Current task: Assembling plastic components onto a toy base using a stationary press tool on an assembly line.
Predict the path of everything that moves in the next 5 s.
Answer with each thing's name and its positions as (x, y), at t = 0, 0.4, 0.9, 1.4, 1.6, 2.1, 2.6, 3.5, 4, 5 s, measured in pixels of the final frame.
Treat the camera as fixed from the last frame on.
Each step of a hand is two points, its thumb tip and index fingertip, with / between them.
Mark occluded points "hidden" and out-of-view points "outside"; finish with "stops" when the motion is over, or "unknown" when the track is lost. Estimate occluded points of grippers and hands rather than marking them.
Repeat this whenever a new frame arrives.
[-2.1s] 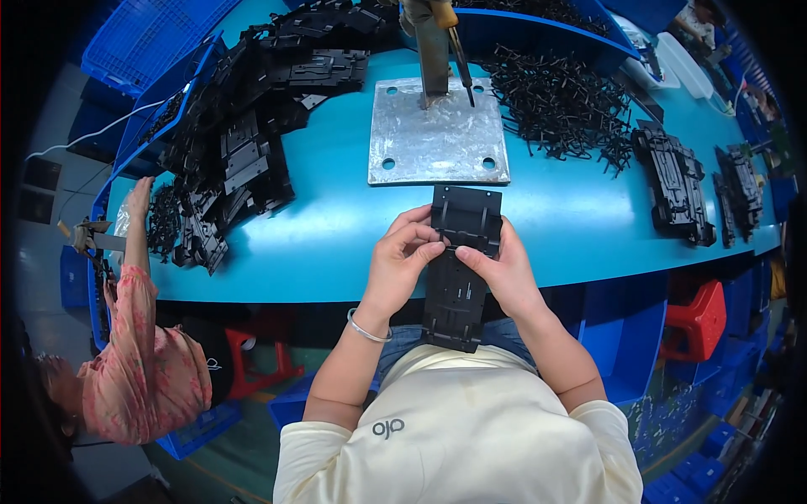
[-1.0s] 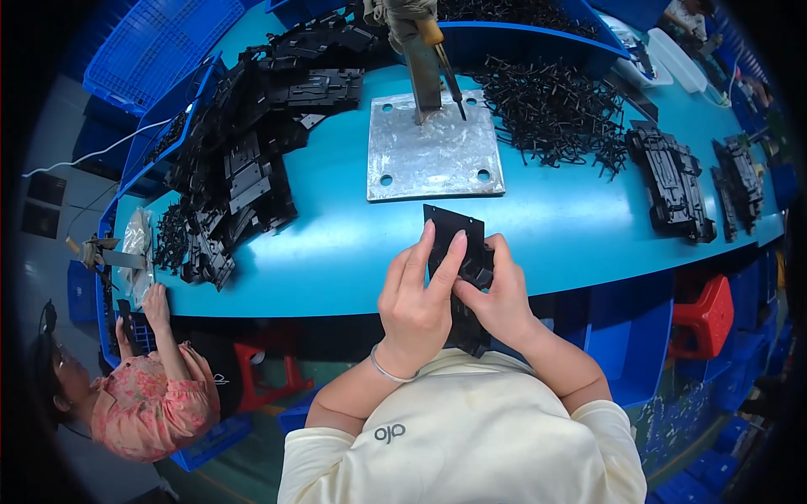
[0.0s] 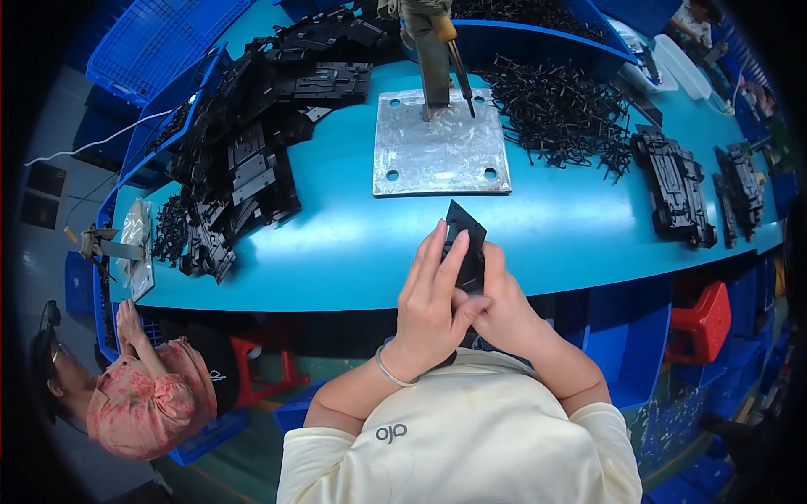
black plastic toy car chassis: (465, 275) (460, 301) (458, 309) (470, 253) (481, 220) (486, 189) (491, 193) (492, 192) (467, 188) (461, 187)
left hand: (480, 293)/(468, 238) (452, 281)/(448, 250) (435, 266)/(450, 253) (458, 190)/(476, 192) (465, 161)/(479, 162) (462, 129)/(476, 134) (466, 132)/(479, 136) (466, 128)/(478, 134) (450, 128)/(460, 135) (442, 127)/(452, 138)
right hand: (455, 294)/(471, 246) (487, 269)/(505, 235) (492, 269)/(478, 262) (512, 194)/(495, 196) (517, 158)/(502, 166) (517, 130)/(500, 137) (522, 132)/(505, 137) (525, 130)/(503, 136) (503, 131)/(488, 142) (498, 125)/(480, 138)

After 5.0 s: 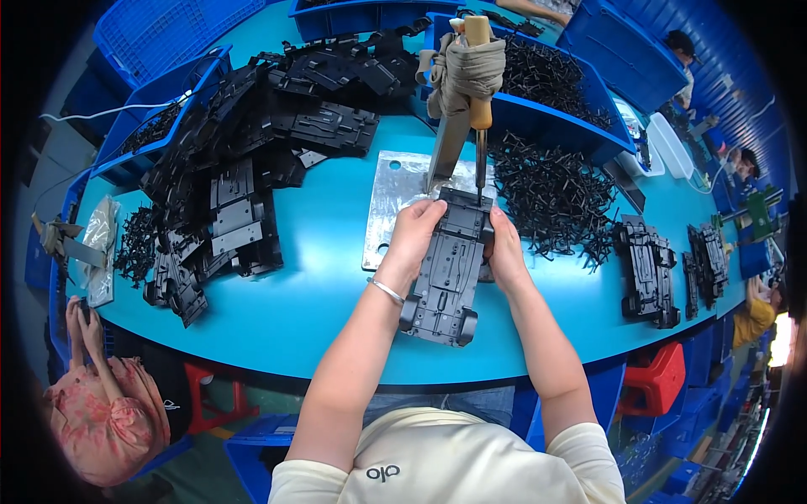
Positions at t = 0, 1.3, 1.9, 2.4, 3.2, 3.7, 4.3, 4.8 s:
black plastic toy car chassis: (449, 266) (445, 265) (450, 266) (471, 242) (470, 242) (470, 241) (458, 234) (456, 227)
left hand: (442, 202)/(449, 214) (439, 199)/(446, 210) (441, 204)/(446, 209) (464, 187)/(475, 189) (465, 183)/(476, 186) (466, 181)/(476, 185) (467, 173)/(480, 183) (467, 167)/(482, 188)
right hand: (496, 208)/(475, 216) (492, 209)/(472, 217) (491, 208)/(477, 214) (524, 196)/(507, 205) (526, 195)/(508, 204) (527, 196)/(509, 204) (520, 196)/(494, 198) (518, 197)/(497, 196)

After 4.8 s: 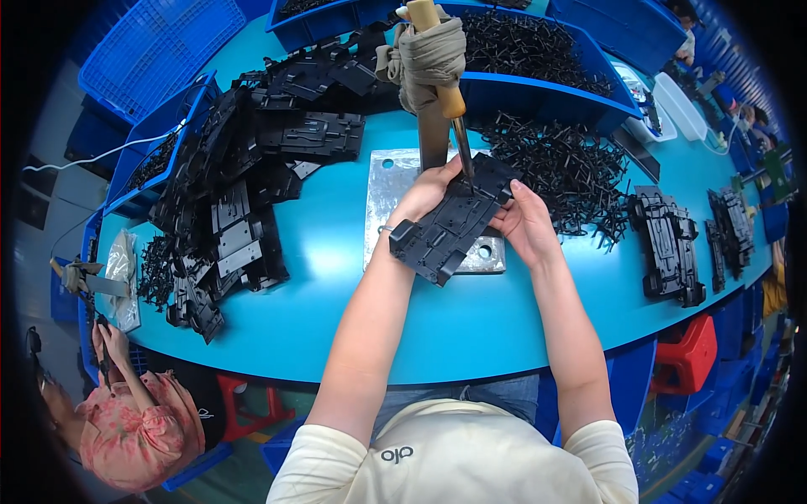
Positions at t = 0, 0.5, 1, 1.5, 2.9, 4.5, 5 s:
black plastic toy car chassis: (456, 219) (450, 216) (445, 217) (444, 215) (438, 195) stops
left hand: (460, 155)/(480, 175) (454, 155)/(474, 172) (450, 161)/(468, 172) (449, 159)/(469, 171) (419, 177)/(398, 183) stops
right hand: (517, 181)/(495, 182) (514, 180)/(495, 181) (513, 180)/(493, 181) (513, 180)/(492, 179) (493, 190)/(489, 184) (497, 185)/(489, 187) (498, 185)/(489, 184)

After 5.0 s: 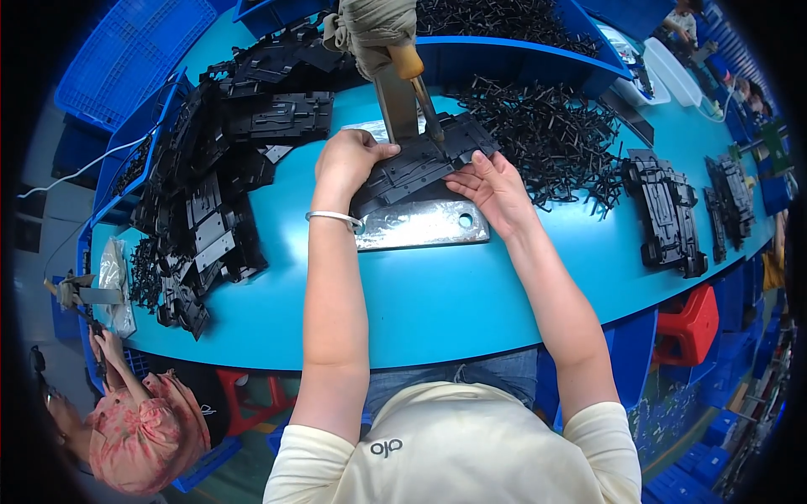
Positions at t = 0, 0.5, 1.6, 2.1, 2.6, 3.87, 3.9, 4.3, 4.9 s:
black plastic toy car chassis: (419, 165) (419, 165) (452, 255) (455, 267) (458, 266) (676, 210) stops
black plastic toy car chassis: hidden hidden hidden hidden hidden hidden hidden (217, 169) (198, 224)
thin black plastic clip: hidden hidden (483, 224) (492, 268) (502, 267) hidden hidden hidden hidden
right hand: (477, 152)/(469, 152) (479, 151)/(467, 152) (509, 227)/(500, 224) (508, 276)/(513, 267) (512, 287)/(537, 250) (552, 203)/(566, 168) (550, 203)/(561, 170) (562, 188)/(566, 164) (574, 195)/(578, 186)

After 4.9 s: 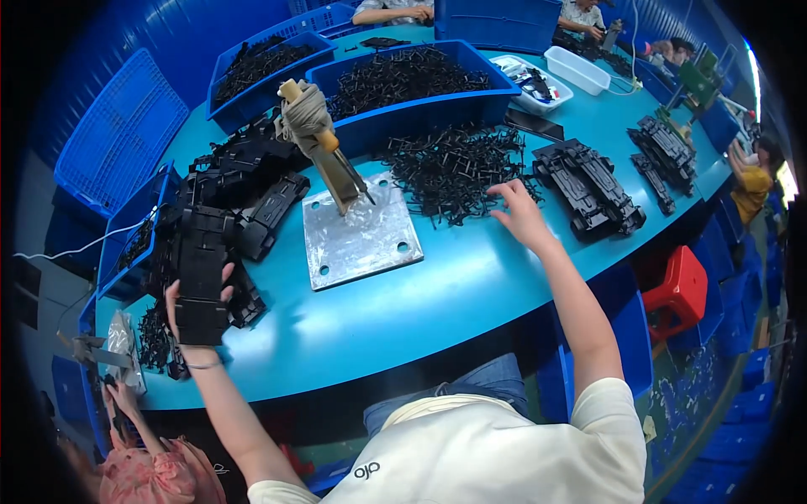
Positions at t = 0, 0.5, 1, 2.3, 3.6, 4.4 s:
black plastic toy car chassis: (202, 276) (323, 298) (348, 312) (382, 331) (349, 300) (419, 361)
thin black plastic clip: hidden hidden (529, 202) (508, 232) (435, 327) (445, 297)
left hand: (174, 279)/(202, 251) (313, 310)/(327, 277) (344, 318)/(344, 294) (375, 319)/(379, 306) (340, 308)/(336, 284) (410, 315)/(432, 299)
right hand: (495, 206)/(495, 198) (515, 163)/(510, 160) (526, 202)/(527, 189) (522, 235)/(514, 229) (442, 297)/(446, 308) (456, 258)/(447, 273)

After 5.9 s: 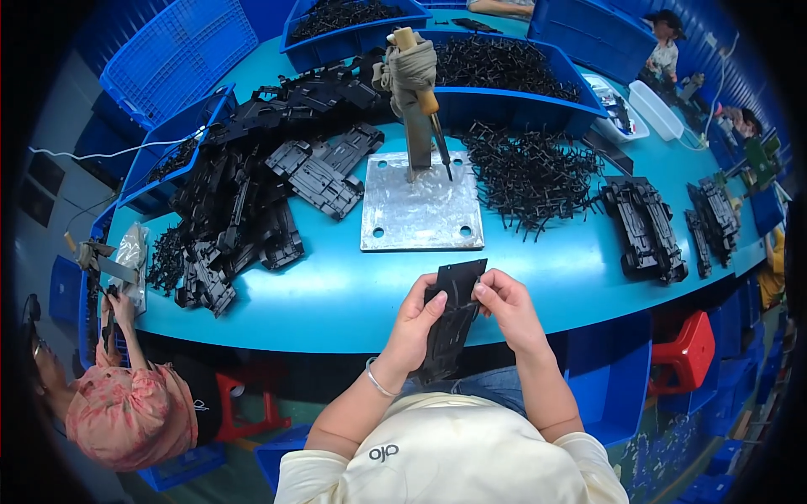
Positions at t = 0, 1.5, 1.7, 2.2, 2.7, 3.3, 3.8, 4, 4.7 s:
black plastic toy car chassis: (451, 320) (447, 327) (445, 331) (442, 330) (444, 334) (441, 330) (433, 326) (433, 324) (438, 315)
thin black plastic clip: (468, 304) (460, 296) (457, 295) (458, 293) (458, 294) (452, 298) (444, 294) (447, 297) (442, 290)
left hand: (444, 292)/(450, 277) (442, 292)/(445, 278) (457, 301)/(444, 283) (448, 288)/(431, 275) (450, 287)/(434, 275) (442, 286)/(427, 272) (438, 287)/(424, 271) (440, 292)/(425, 272) (421, 302)/(420, 293)
right hand: (478, 286)/(477, 293) (470, 283)/(469, 290) (468, 284)/(468, 291) (464, 299)/(468, 290) (461, 311)/(466, 305) (449, 308)/(464, 265) (436, 308)/(441, 276) (435, 311)/(440, 275) (437, 301)/(451, 277)

